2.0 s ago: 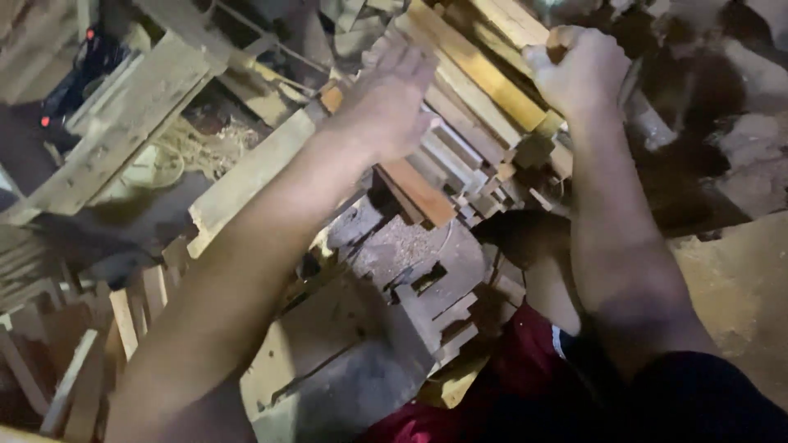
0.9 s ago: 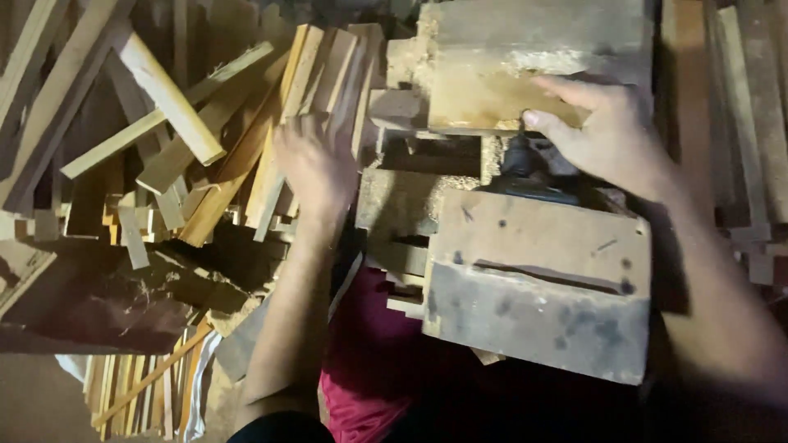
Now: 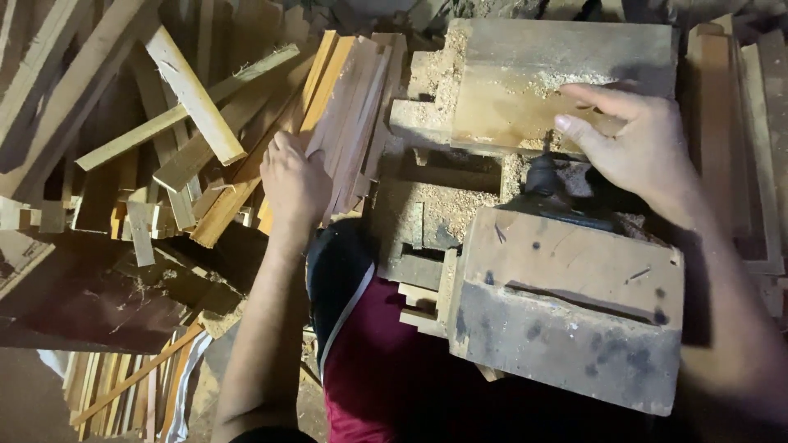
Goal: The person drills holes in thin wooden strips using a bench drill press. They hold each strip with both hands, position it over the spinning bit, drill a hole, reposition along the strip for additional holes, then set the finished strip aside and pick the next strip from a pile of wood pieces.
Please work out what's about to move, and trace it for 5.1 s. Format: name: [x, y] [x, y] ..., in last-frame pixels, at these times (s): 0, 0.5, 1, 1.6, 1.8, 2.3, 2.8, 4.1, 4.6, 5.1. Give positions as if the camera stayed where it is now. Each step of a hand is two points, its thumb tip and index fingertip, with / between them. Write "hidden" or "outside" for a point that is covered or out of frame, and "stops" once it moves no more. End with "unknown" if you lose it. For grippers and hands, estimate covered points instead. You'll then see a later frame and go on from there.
orange wooden strip: [305, 128] [497, 129] [581, 102] [676, 115] [679, 120] [678, 127] [677, 126] [654, 127] [633, 123] [629, 122]
left hand: [319, 152]/[288, 138] [450, 149]/[475, 129] [470, 109]/[490, 80] [535, 124]/[541, 98] [537, 130]/[545, 104] [534, 131]/[545, 107] [528, 132]/[545, 109] [524, 134]/[530, 105] [500, 131]/[511, 105] [497, 134]/[508, 104]
right hand: [560, 123]/[564, 87] [564, 142]/[591, 72] [641, 134]/[658, 97] [596, 136]/[610, 101] [605, 140]/[617, 103] [602, 144]/[618, 108] [600, 146]/[615, 112] [577, 139]/[592, 109] [600, 143]/[617, 101] [599, 145]/[620, 104]

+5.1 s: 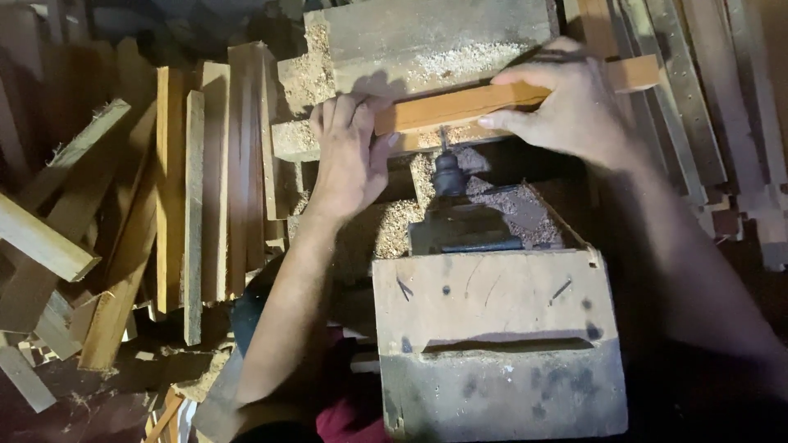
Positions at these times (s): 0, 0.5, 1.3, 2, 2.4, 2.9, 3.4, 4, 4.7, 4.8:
orange wooden strip: [513, 96] [511, 103] [490, 99] [489, 107] [475, 102] [471, 105] [450, 97] [448, 107] [447, 107] [432, 97]
left hand: [383, 142]/[382, 109] [390, 146]/[383, 113] [409, 135]/[391, 118] [408, 140]/[396, 113] [417, 127]/[396, 101] [414, 133]/[390, 109] [394, 148]/[386, 102] [408, 132]/[384, 113] [396, 131]/[383, 110] [391, 124]/[377, 103]
right hand: [492, 127]/[500, 77] [489, 135]/[498, 86] [462, 124]/[471, 85] [466, 128]/[471, 83] [477, 125]/[485, 80] [476, 123]/[483, 84] [480, 121]/[489, 71] [486, 126]/[491, 81] [488, 121]/[494, 71] [495, 118]/[498, 71]

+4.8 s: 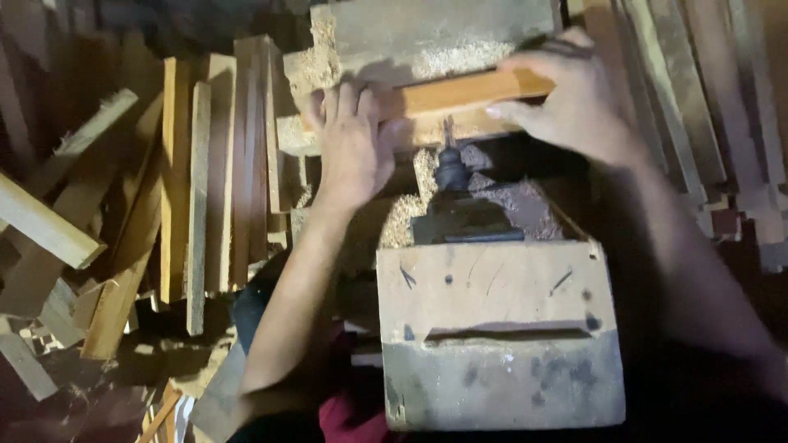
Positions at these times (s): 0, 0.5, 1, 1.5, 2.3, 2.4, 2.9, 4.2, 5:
orange wooden strip: [436, 97] [426, 109] [424, 115] [407, 107] [405, 118] [404, 120] [395, 109] [381, 124] [359, 120]
left hand: [395, 124]/[382, 103] [393, 153]/[381, 112] [405, 136]/[384, 114] [412, 125]/[391, 104] [414, 132]/[389, 114] [413, 135]/[391, 113] [403, 127]/[384, 104] [414, 134]/[389, 114] [417, 125]/[389, 107]
right hand: [497, 119]/[500, 73] [483, 123]/[491, 81] [482, 131]/[490, 88] [477, 119]/[481, 80] [474, 126]/[481, 89] [473, 128]/[481, 90] [478, 119]/[486, 73] [466, 129]/[473, 93] [466, 123]/[468, 83]

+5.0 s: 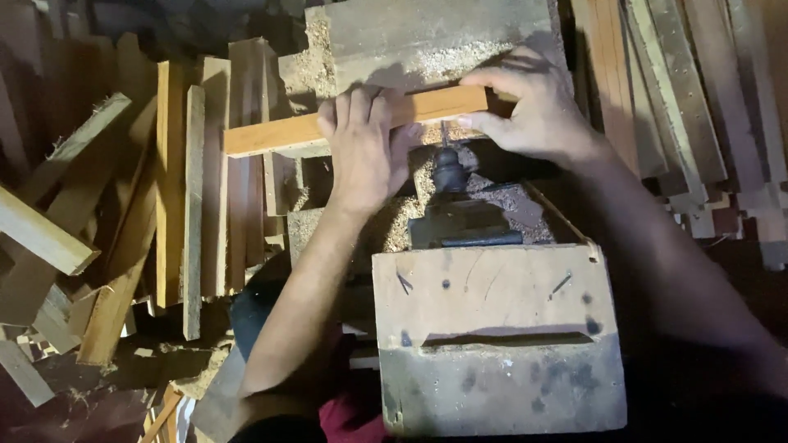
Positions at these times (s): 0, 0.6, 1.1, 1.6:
orange wooden strip: [356, 121] [356, 129] [339, 125] [336, 127]

